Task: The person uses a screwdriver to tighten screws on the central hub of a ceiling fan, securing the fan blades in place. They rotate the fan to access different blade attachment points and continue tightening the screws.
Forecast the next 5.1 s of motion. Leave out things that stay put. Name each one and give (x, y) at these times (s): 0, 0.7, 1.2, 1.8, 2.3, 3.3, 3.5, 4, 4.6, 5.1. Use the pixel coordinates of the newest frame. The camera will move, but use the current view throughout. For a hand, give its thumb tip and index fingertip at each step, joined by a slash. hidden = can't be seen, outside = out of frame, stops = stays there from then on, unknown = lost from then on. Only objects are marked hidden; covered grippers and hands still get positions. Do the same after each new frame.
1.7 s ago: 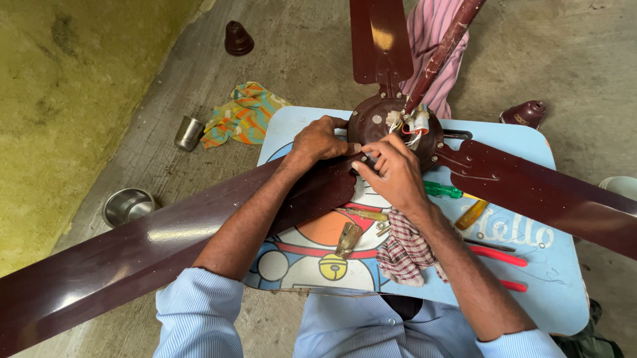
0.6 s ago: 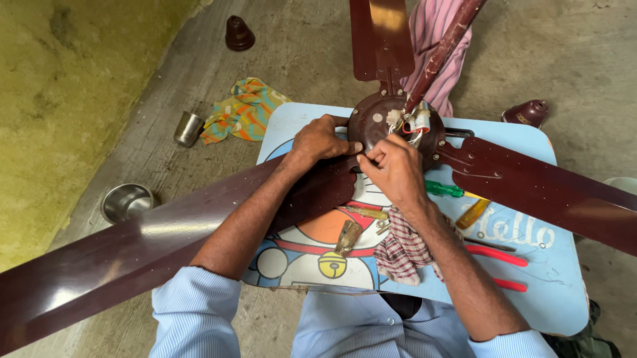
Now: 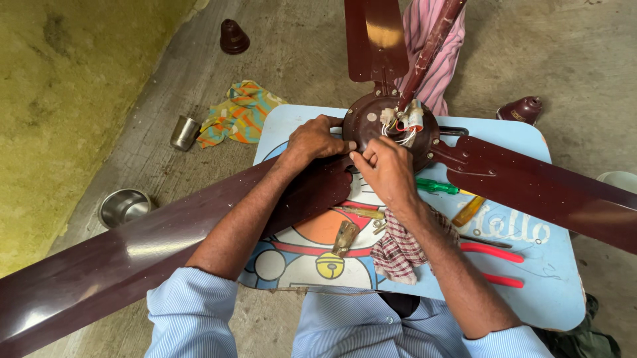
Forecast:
green-handled screwdriver with yellow shaft: (456, 190) (456, 190) (457, 185) (464, 147) (403, 105) (387, 108) (376, 107) (363, 121) (363, 130) (371, 122)
right hand: (354, 155)/(366, 158) (357, 155)/(369, 158) (419, 190)/(425, 175) (458, 149)/(464, 110) (411, 80)/(449, 45) (383, 80)/(417, 46) (384, 81)/(399, 43) (354, 85)/(382, 71) (362, 32)/(362, 79) (368, 44)/(379, 82)

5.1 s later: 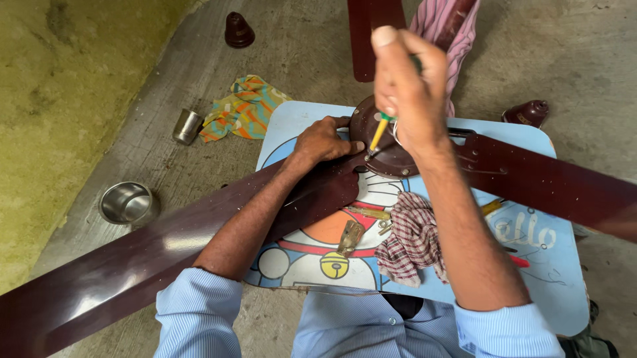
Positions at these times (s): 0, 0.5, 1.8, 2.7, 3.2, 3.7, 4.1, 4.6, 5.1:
maroon three-blade ceiling fan: (396, 134) (398, 135) (398, 132) (388, 130) (305, 106) (282, 115) (284, 120) (287, 126) (290, 130)
green-handled screwdriver with yellow shaft: (386, 117) (555, 185) (547, 174) (574, 157) (519, 97) (549, 203) (485, 179) (399, 159) (439, 173)
left hand: (363, 149)/(352, 123) (343, 161)/(330, 128) (289, 232)/(289, 144) (389, 10)/(404, 37) outside/(266, 8) outside/(232, 25) outside/(247, 20) (239, 14)/(256, 31) (252, 18)/(251, 30)
right hand: (387, 36)/(396, 76) (462, 174)/(478, 153) (456, 203)/(459, 137) (497, 168)/(504, 156) (458, 108)/(455, 107) (479, 209)/(465, 196) (416, 166)/(426, 155) (343, 155)/(347, 139) (389, 162)/(388, 152)

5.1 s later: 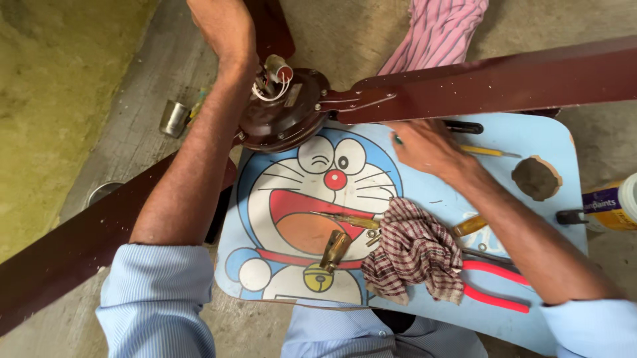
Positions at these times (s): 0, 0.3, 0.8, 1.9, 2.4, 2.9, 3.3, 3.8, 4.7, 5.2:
maroon three-blade ceiling fan: (282, 109) (275, 107) (292, 99) (358, 100) (357, 102) (351, 102) (354, 104) (350, 106) (352, 109) (357, 99)
green-handled screwdriver with yellow shaft: (454, 147) (458, 157) (466, 177) (540, 194) (618, 112) (592, 162) outside (489, 231) (449, 203) (374, 130)
red and white checkered cloth: (412, 251) (412, 251) (412, 251) (462, 236) (511, 162) (511, 186) (566, 116) (483, 165) stops
right hand: (396, 137)/(394, 126) (346, 132)/(334, 114) (447, 122)/(440, 149) (471, 203)/(466, 187) (529, 113)/(522, 107) (539, 165)/(537, 152) (610, 79)/(621, 80) (408, 237)/(404, 218) (393, 183)/(390, 173) (312, 121)/(315, 115)

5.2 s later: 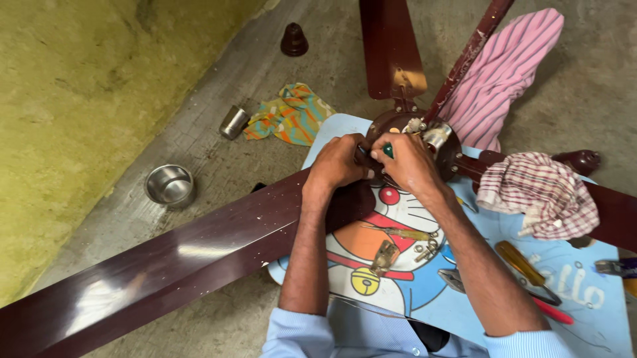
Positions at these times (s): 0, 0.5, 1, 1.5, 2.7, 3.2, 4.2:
green-handled screwdriver with yellow shaft: (423, 174) (422, 178) (420, 179) (413, 178) (411, 169) (416, 175) (426, 182)
left hand: (370, 180)/(369, 152) (363, 152)/(359, 142) (355, 155)/(359, 143) (358, 146)/(359, 139) (363, 148)/(365, 129) (363, 157)/(367, 140) (366, 154)/(372, 136)
right hand: (373, 154)/(375, 150) (377, 153)/(373, 144) (372, 154)/(371, 147) (371, 152)/(371, 145) (384, 144)/(385, 132) (379, 153)/(380, 143) (383, 150)/(377, 142)

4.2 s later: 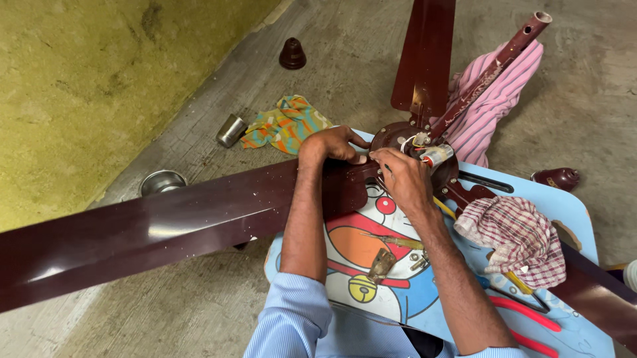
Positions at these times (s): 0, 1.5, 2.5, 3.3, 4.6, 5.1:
left hand: (362, 165)/(368, 147) (361, 163)/(368, 152) (363, 148)/(366, 147) (366, 158)/(368, 138) (367, 176)/(375, 133) (363, 165)/(377, 130)

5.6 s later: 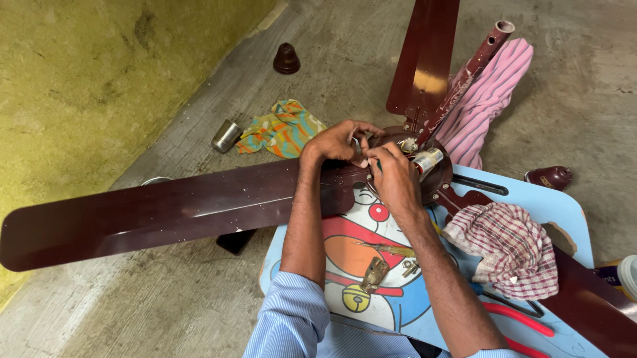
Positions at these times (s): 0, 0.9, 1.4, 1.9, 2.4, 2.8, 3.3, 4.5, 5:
green-handled screwdriver with yellow shaft: (403, 192) (402, 189) (403, 191) (405, 196) (405, 195) (413, 191) (416, 193) (410, 148) (396, 128)
left hand: (359, 166)/(382, 135) (368, 159)/(374, 150) (365, 163)/(376, 146) (359, 163)/(367, 151) (365, 156)/(368, 144) (365, 178)/(363, 160) (367, 180)/(364, 168) (366, 169)/(368, 163) (371, 174)/(365, 166)
right hand: (370, 160)/(370, 153) (371, 157)/(374, 149) (370, 162)/(372, 155) (369, 165)/(371, 158) (368, 167)/(368, 161) (370, 167)/(371, 160) (371, 170)/(372, 164) (432, 125)/(421, 108) (416, 99)/(409, 86)

